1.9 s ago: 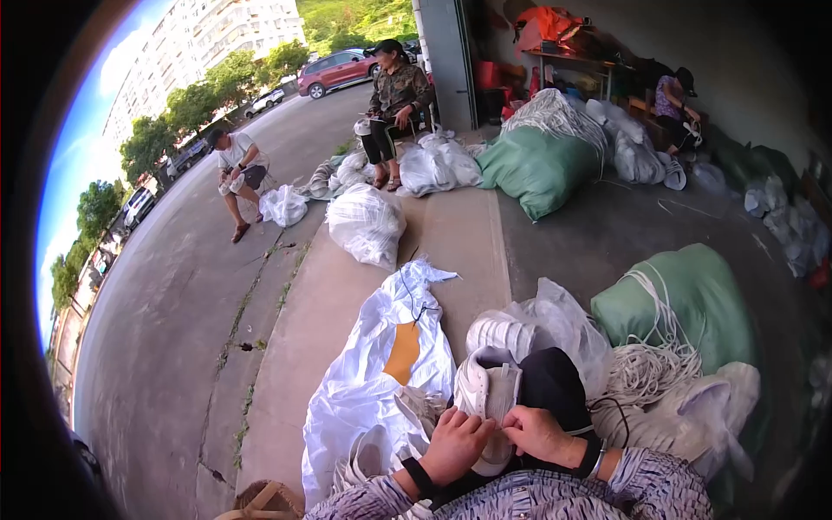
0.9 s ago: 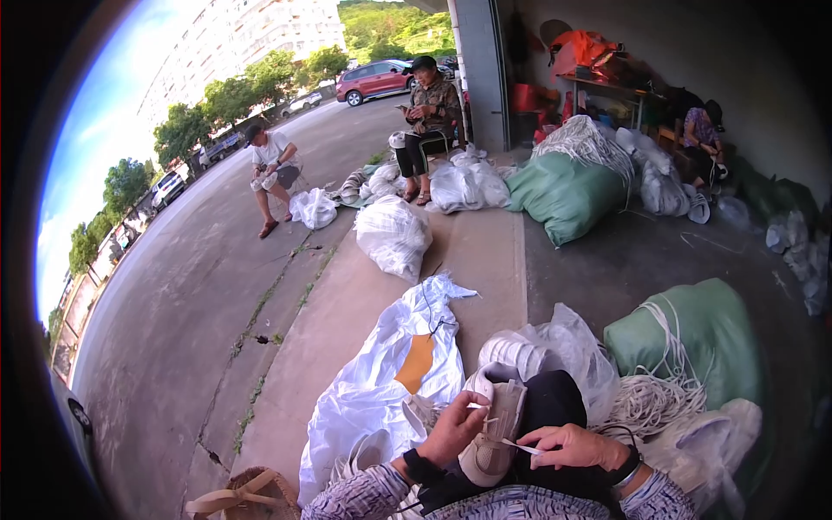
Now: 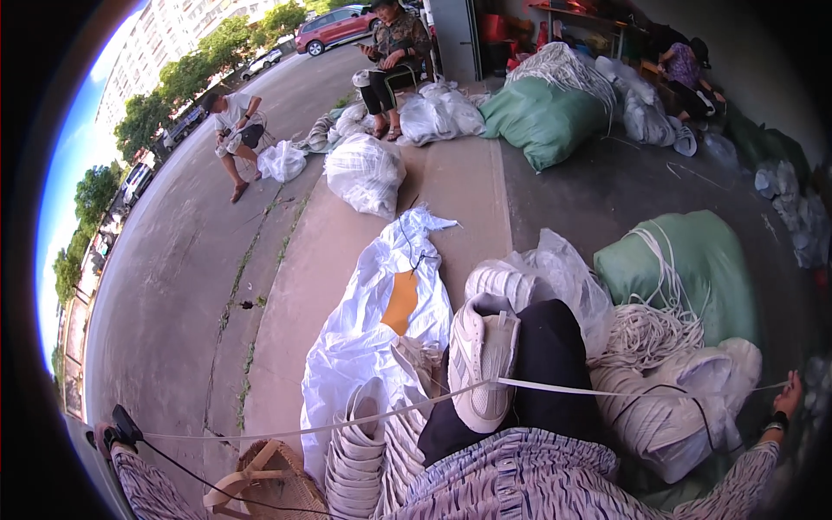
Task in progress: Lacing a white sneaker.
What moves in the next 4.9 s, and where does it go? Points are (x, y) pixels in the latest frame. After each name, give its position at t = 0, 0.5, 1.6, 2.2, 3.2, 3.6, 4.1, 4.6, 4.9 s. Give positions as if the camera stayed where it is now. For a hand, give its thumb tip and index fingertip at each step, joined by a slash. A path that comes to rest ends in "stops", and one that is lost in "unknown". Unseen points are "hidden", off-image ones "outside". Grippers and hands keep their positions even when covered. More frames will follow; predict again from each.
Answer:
white shoelace: (491, 381) (492, 379) (504, 403) (509, 394) (515, 397) (512, 400) (517, 403) (522, 395) (522, 374)
left hand: (136, 442)/(138, 444) (292, 332)/(293, 318) (502, 380)/(495, 376) (512, 369)/(491, 376) (510, 364)/(502, 368) (499, 376)/(492, 374) (504, 378)/(493, 385) (502, 357)/(500, 361) (500, 360)/(501, 358)
right hand: (796, 376)/(797, 371) (691, 317)/(686, 310) (516, 387)/(519, 384) (508, 386)/(506, 399) (517, 391)/(512, 378) (515, 389)/(515, 383) (515, 384)/(521, 382) (504, 373)/(506, 380) (683, 262)/(674, 264)

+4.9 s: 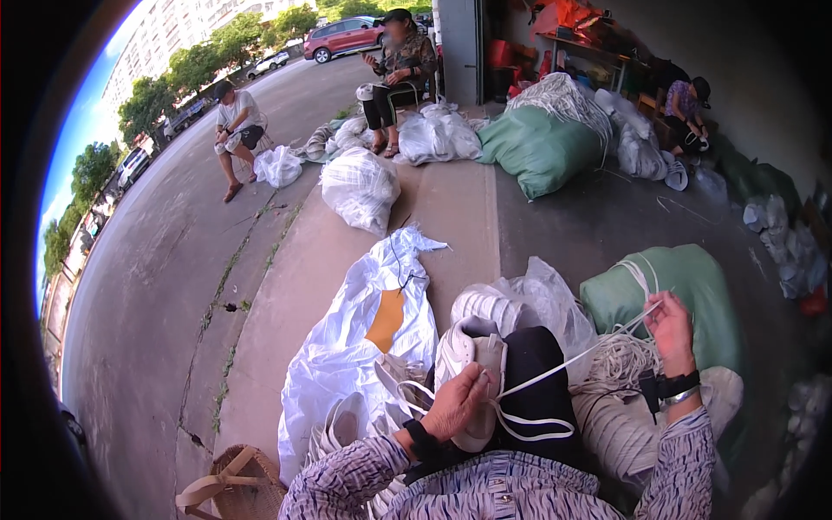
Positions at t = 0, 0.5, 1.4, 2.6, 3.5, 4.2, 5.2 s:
white sneaker: (472, 374) (474, 382) (462, 379) (465, 382) (467, 385) (470, 384) (489, 394)
white shoelace: (507, 395) (474, 412) (481, 405) (506, 429) (500, 399) (506, 427) (494, 388)
left hand: (487, 380)/(488, 379) (443, 384)/(450, 375) (460, 406)/(454, 411) (470, 407)/(467, 384) (468, 403)/(462, 395) (468, 408)/(468, 397) (496, 347)/(503, 354)
right hand: (668, 293)/(660, 295) (497, 390)/(492, 398) (480, 364)/(476, 375) (470, 399)/(467, 397) (499, 323)/(500, 326) (475, 401)/(479, 393) (500, 329)/(481, 332)

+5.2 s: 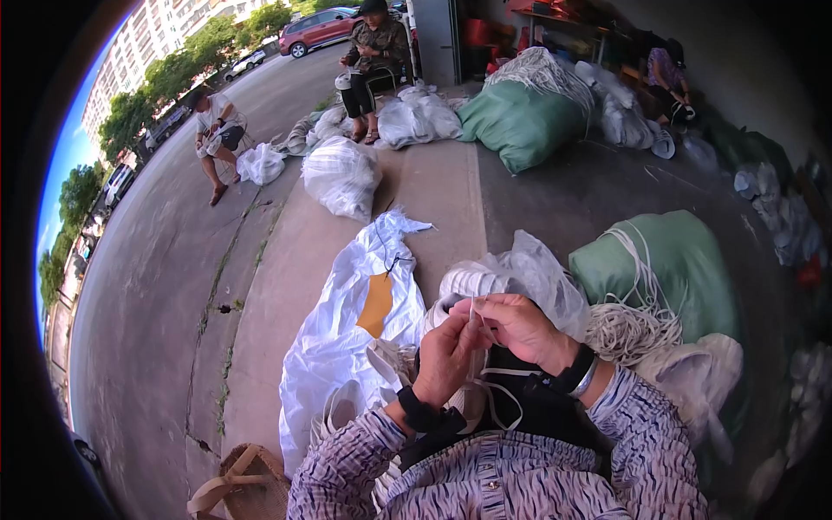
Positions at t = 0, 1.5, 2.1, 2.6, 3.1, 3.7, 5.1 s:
white sneaker: (462, 383) (462, 383) (462, 383) (462, 351) (458, 358) (457, 358) (466, 355)
white shoelace: (478, 364) (533, 327) (486, 375) (479, 371) (484, 383) (499, 382) (479, 332)
left hand: (477, 322)/(486, 329) (502, 347)/(514, 357) (469, 351)/(474, 350) (464, 399)/(471, 375) (460, 391)/(465, 379) (475, 389)/(478, 380) (459, 395)/(472, 379)

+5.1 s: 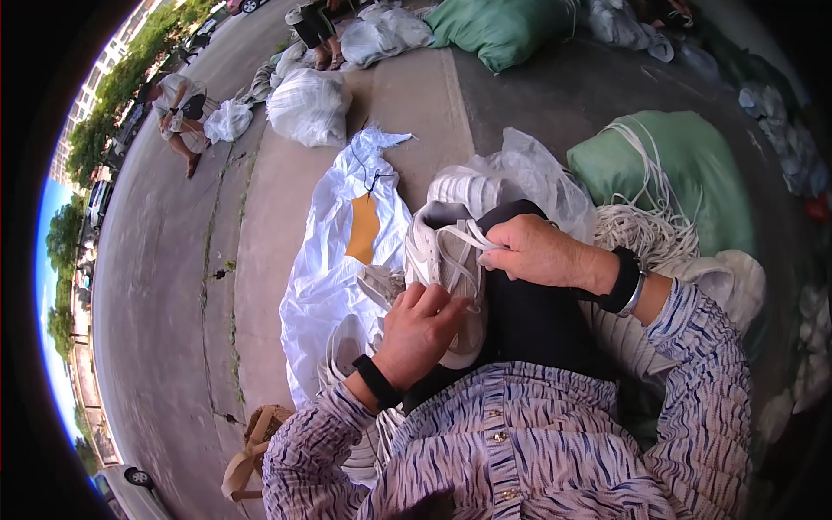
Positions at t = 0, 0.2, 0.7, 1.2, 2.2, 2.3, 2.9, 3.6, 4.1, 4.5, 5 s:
white shoelace: (465, 247) (474, 258) (464, 270) (466, 278) (453, 255) (454, 254) (457, 252) (467, 239) (456, 233) (468, 280) (465, 263)
left hand: (452, 325)/(465, 304) (457, 322)/(468, 306) (456, 312)/(459, 305) (464, 309)/(461, 302) (463, 324)/(470, 311) (462, 327)/(471, 311) (444, 313)/(442, 306) (455, 333)/(428, 293) (456, 329)/(433, 293) (462, 290)/(457, 286) (411, 274)/(425, 286)
right hand: (487, 258)/(502, 263) (496, 289)/(508, 289) (480, 308)/(478, 297) (484, 306)/(486, 296) (460, 277)/(473, 272) (462, 281)/(475, 275) (462, 266)/(469, 266) (436, 193)/(468, 200) (439, 148)/(488, 155) (464, 228)/(477, 187) (524, 255)/(551, 225)

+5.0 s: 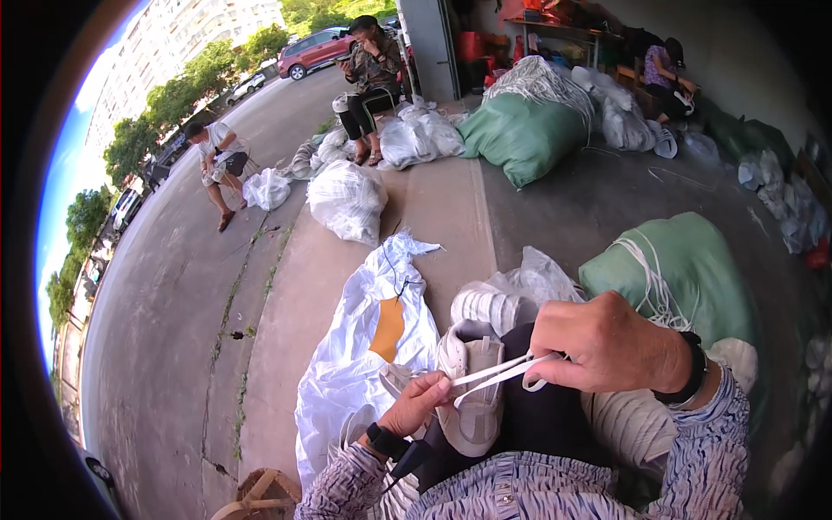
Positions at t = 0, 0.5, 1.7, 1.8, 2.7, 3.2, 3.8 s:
white shoelace: (491, 374) (468, 404) (475, 400) (477, 400) (478, 402) (475, 402) (488, 403)
left hand: (442, 379)/(452, 389) (228, 367)/(236, 380) (439, 393)/(438, 399) (431, 385)/(440, 393) (443, 397)/(446, 401) (454, 403)/(449, 411) (460, 396)/(451, 397)
right hand: (538, 373)/(558, 352) (705, 330)/(706, 337) (516, 378)/(514, 377) (516, 384)/(510, 381) (505, 399)/(513, 398) (506, 401)/(506, 398) (503, 401)/(501, 398)

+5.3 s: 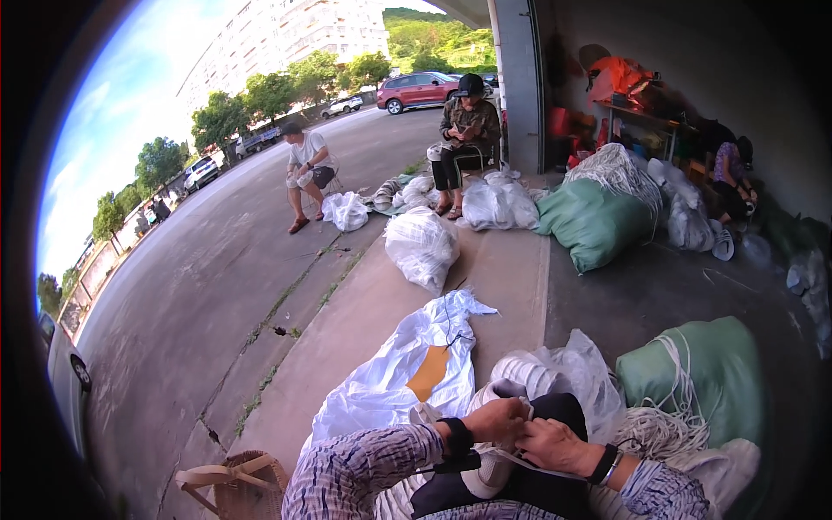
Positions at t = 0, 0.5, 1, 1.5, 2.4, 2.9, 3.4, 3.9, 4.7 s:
white shoelace: (507, 456) (511, 461) (514, 459) (476, 449) (506, 439) (517, 440) (549, 436) (507, 437) (506, 441)
left hand: (524, 421)/(521, 420) (506, 455)/(507, 445) (513, 443)/(510, 438) (493, 395)/(491, 395) (478, 440)/(490, 429) (488, 442)/(499, 427) (507, 452)/(519, 445) (468, 427)/(470, 424) (471, 445)/(462, 436)
right hand: (528, 453)/(524, 446) (524, 453)/(525, 453) (528, 450)/(530, 448) (502, 443)/(500, 454) (531, 456)/(525, 451) (520, 497)/(513, 487) (522, 496)/(517, 487) (548, 444)/(542, 433) (575, 431)/(567, 432)

